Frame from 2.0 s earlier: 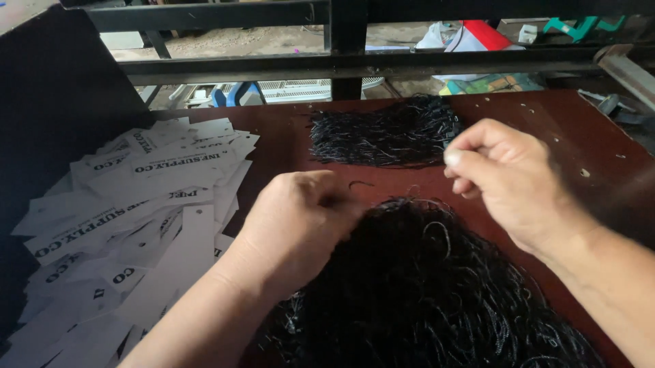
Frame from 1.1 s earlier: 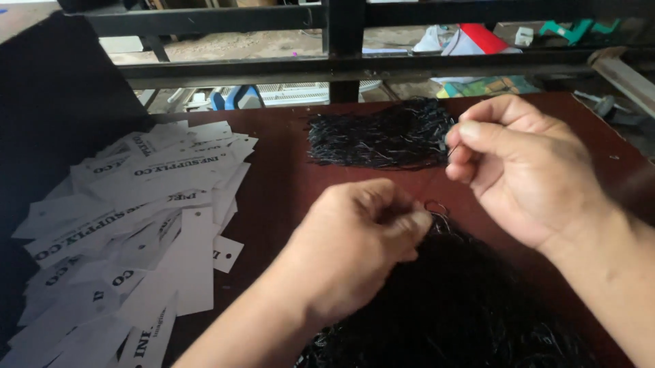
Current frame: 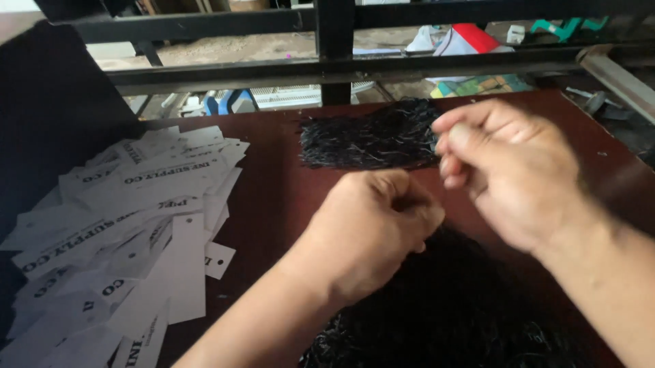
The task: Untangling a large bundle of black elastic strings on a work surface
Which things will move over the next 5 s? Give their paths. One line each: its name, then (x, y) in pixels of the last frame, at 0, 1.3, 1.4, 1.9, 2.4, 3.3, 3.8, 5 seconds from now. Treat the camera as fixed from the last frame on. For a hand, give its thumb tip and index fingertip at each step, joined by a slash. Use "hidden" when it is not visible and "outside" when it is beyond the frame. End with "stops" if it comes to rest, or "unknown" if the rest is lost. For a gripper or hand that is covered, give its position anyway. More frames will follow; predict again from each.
black elastic string: (440, 174) (376, 176) (376, 173) (376, 167) (376, 163) hidden hidden hidden
black elastic string: hidden hidden hidden hidden hidden hidden (371, 200) (419, 195)
left hand: (437, 212)/(431, 230) (302, 171)/(293, 180) (300, 169)/(297, 179) (310, 163)/(300, 167) (307, 161)/(299, 166) (336, 211)/(322, 210) (367, 200)/(363, 193) (373, 240)/(365, 257)
right hand: (448, 139)/(441, 129) (450, 171)/(450, 176) (448, 168)/(449, 172) (443, 160)/(448, 161) (450, 157)/(451, 160) (469, 149)/(467, 152) (370, 215)/(369, 200) (460, 155)/(450, 140)

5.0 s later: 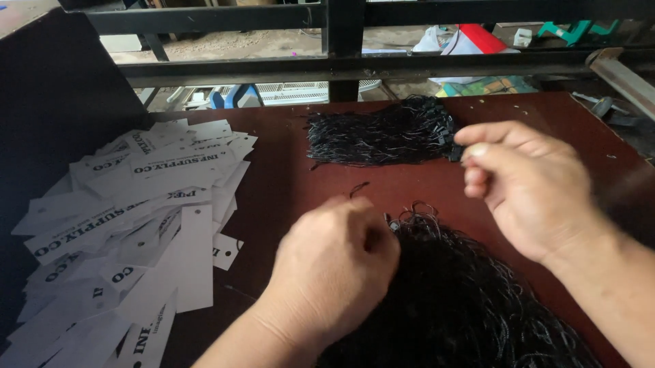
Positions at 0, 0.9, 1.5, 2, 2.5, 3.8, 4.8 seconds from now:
black elastic string: (430, 191) (432, 180) (436, 165) (384, 179) (383, 164) (389, 164) hidden
left hand: (382, 236)/(373, 252) (416, 231)/(402, 242) (392, 174)/(383, 191) (311, 183)/(305, 187) (314, 164)/(303, 166) (365, 206)/(345, 214) (351, 228)/(338, 230)
right hand: (470, 153)/(461, 139) (458, 131)/(462, 123) (493, 152)/(491, 154) (457, 174)/(458, 177) (449, 159)/(455, 166) (478, 149)/(478, 147) (463, 89)/(457, 86)

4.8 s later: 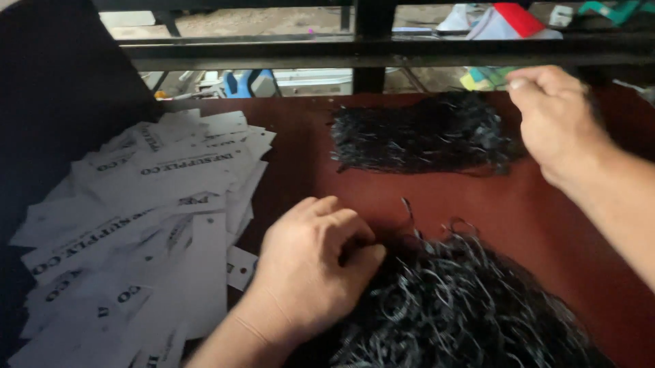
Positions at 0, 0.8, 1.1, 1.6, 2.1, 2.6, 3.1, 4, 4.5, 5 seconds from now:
left hand: (382, 250)/(367, 250) (378, 247)/(368, 240) (377, 249)/(370, 238) (376, 248)/(370, 239) (376, 254)/(369, 239) (379, 248)/(369, 238) (374, 251)/(363, 245) (376, 259)/(366, 254) (382, 254)/(367, 253) (359, 245)/(357, 245)
right hand: (516, 84)/(507, 80) (459, 63)/(446, 72) (479, 63)/(451, 89) (484, 65)/(459, 68) (482, 90)/(458, 92) (498, 73)/(473, 83) (510, 178)/(492, 161) (548, 191)/(538, 171) (520, 201)/(501, 189) (477, 247)/(466, 229)

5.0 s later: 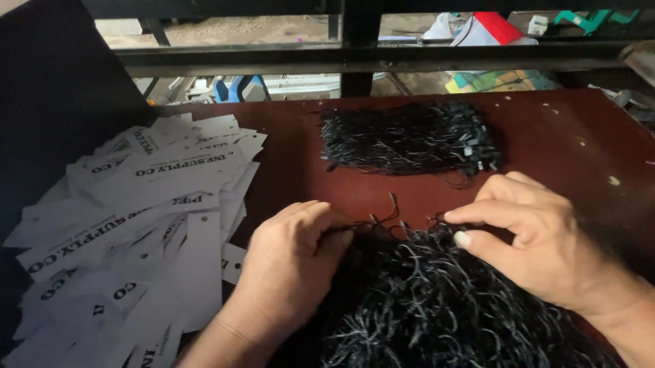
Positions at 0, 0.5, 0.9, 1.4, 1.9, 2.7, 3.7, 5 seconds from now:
black elastic string: hidden hidden (455, 215) (469, 213) (459, 226) (405, 188) (405, 208) (413, 209)
left hand: (347, 236)/(345, 236) (384, 218)/(371, 225) (368, 237)/(360, 249) (373, 239)/(366, 245) (478, 246)/(471, 222) (316, 189)/(318, 202) (323, 206)/(316, 215) (323, 208)/(313, 218)
right hand: (458, 235)/(447, 219) (448, 239)/(433, 210) (479, 209)/(469, 202) (505, 197)/(462, 186) (444, 204)/(433, 191) (492, 185)/(487, 184) (488, 213)/(479, 209) (496, 177)/(493, 186)

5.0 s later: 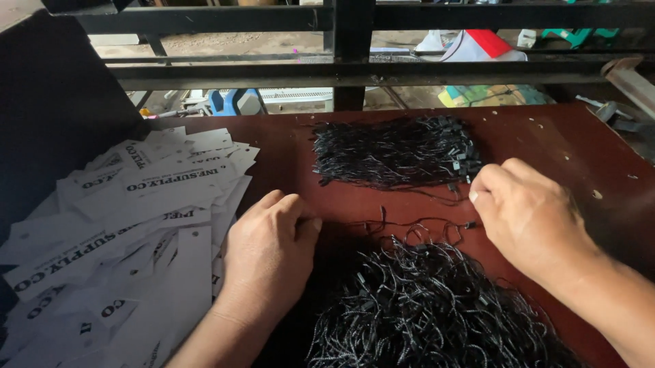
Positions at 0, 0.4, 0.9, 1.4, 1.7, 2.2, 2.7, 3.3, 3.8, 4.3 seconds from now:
black elastic string: (401, 223) (401, 223) (382, 196) (395, 199) (400, 185) (398, 185) hidden hidden hidden hidden
left hand: (312, 223)/(303, 233) (311, 222)/(302, 235) (345, 186)/(353, 195) (319, 201)/(319, 209) (328, 191)/(319, 193) (330, 186)/(320, 189) (366, 216)/(321, 243) (351, 227)/(336, 226) (334, 245)/(338, 249) (362, 230)/(364, 233)
right hand: (482, 192)/(479, 201) (487, 177)/(498, 186) (416, 205)/(407, 221) (481, 196)/(472, 199) (485, 189)/(480, 182) (483, 177)/(486, 174) (501, 198)/(497, 200) (476, 255)/(465, 253) (482, 240)/(480, 229) (394, 206)/(391, 199)

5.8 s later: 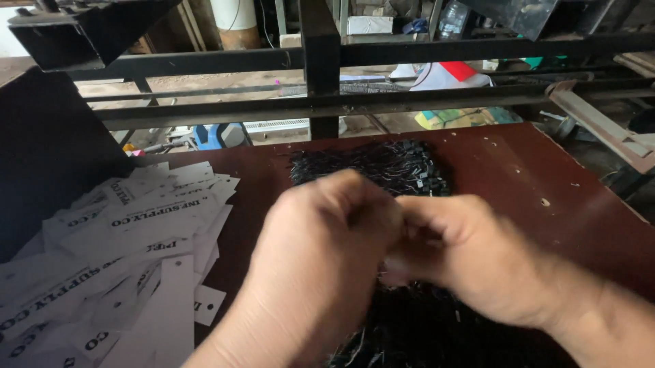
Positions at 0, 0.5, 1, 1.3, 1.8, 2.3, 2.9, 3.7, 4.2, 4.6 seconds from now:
black elastic string: (394, 240) (383, 208) (420, 240) (418, 246) (371, 217) (367, 208) (366, 208) hidden hidden hidden
left hand: (388, 218)/(397, 231) (316, 217)/(319, 222) (415, 242)/(423, 241) (361, 275)/(358, 291) (299, 222)/(292, 227) (297, 201)/(291, 208) (278, 198)/(279, 197) (317, 273)/(299, 283) (321, 262)/(311, 279) (334, 257)/(319, 264)
right hand: (380, 266)/(378, 253) (467, 187)/(447, 188) (419, 219)/(410, 211) (473, 217)/(470, 216) (443, 214)/(446, 210) (440, 199)/(439, 204) (449, 216)/(430, 215) (432, 227)/(420, 218) (425, 263)/(412, 253) (427, 238)/(416, 228)

